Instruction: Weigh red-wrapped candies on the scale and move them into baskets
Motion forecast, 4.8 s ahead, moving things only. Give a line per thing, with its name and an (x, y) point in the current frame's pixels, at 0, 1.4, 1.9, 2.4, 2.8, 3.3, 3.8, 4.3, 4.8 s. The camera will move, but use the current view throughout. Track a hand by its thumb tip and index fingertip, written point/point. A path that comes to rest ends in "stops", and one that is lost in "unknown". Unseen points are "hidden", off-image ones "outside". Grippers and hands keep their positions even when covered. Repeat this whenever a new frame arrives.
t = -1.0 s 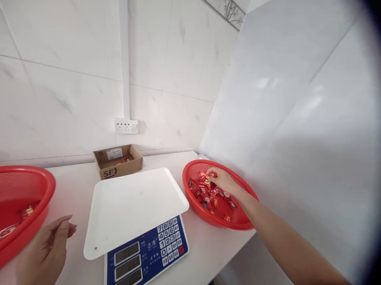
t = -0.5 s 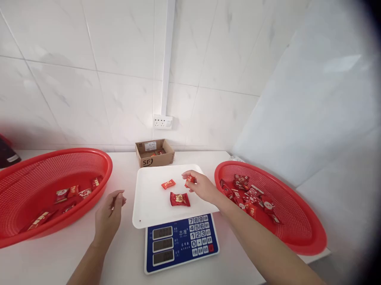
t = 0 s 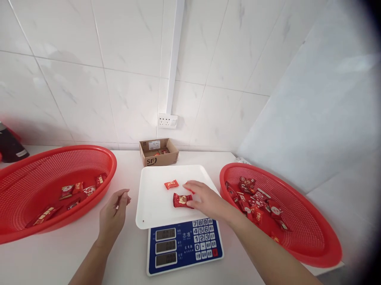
dark red candy packet: hidden hidden hidden (231, 191) (214, 180) (198, 194) (194, 200) stops
red square candy packet: hidden hidden hidden hidden (208, 178) (189, 175) (188, 179) stops
right hand: (189, 201)/(183, 185) (250, 205)/(243, 200) (229, 204)/(223, 188) (229, 189)/(230, 187) (211, 185)/(211, 184) (184, 177)/(185, 164) (191, 211)/(189, 195) (189, 198)/(187, 189) (245, 217)/(239, 208)

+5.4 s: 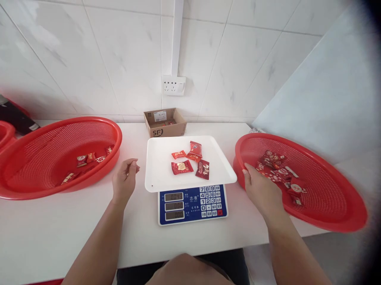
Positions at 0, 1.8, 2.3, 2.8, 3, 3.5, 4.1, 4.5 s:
orange-red candy with yellow lettering: hidden hidden (254, 179) (261, 177) (267, 178) (251, 172) (249, 171) (248, 176)
left hand: (134, 163)/(137, 160) (134, 163)/(137, 160) (134, 163)/(137, 161) (135, 163)/(137, 161) (135, 163)/(137, 161) (135, 163)/(137, 162) (132, 162)/(134, 160) (180, 175)/(184, 163)

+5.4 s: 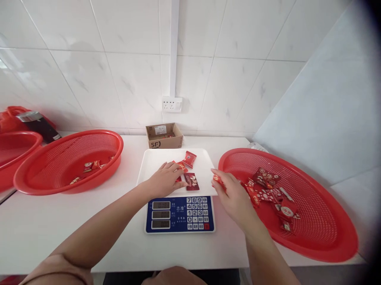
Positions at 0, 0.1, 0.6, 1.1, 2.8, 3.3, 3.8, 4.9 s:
large red candy with gold picture: (179, 179) (177, 180) (170, 179) stops
orange-red candy with yellow lettering: (217, 179) (195, 175) (191, 170) stops
red plastic mesh basket: (71, 162) (71, 162) (71, 162) (71, 162) hidden hidden (91, 158) (96, 160)
left hand: (189, 184)/(186, 175) (185, 186)/(183, 178) (156, 183)/(157, 172) (164, 186)/(167, 178) unknown
right hand: (214, 180)/(210, 170) (203, 174)/(202, 161) (230, 197)/(231, 185) (228, 197)/(228, 186) stops

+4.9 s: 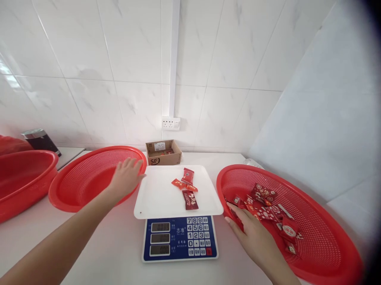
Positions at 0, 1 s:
dark red candy packet: (190, 199) (170, 204)
left hand: (145, 173)/(143, 162) (179, 194)/(181, 185)

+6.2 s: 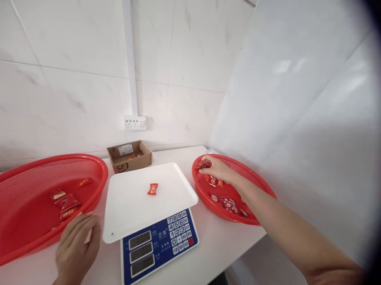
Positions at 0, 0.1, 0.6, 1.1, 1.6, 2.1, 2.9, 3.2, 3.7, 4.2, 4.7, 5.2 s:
small orange candy: (153, 188) (153, 188) (153, 188) (153, 188) (147, 184) stops
dark red and black candy packet: (205, 164) (186, 172) (151, 202) stops
long orange candy: hidden hidden (162, 199) (162, 199) (162, 199) (165, 197) (177, 195) stops
red candy with white picture: hidden hidden (165, 178) (160, 188) (153, 188) (160, 191) stops
right hand: (201, 171)/(201, 166) (185, 179)/(187, 173) (160, 188)/(161, 182) (157, 199)/(154, 191) (142, 194)/(142, 182) (172, 198)/(165, 199) (144, 229)/(137, 215) (167, 199)/(160, 187) unknown

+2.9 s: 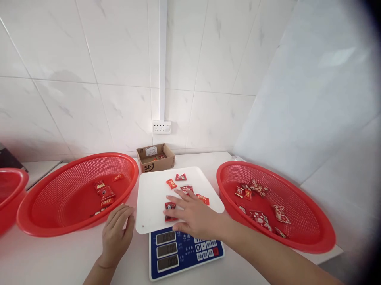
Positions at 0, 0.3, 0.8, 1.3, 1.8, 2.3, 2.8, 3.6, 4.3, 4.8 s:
long maroon candy packet: hidden hidden hidden hidden hidden (243, 178) (199, 186) stops
right hand: (173, 226)/(165, 212) (194, 202)/(186, 189) unknown

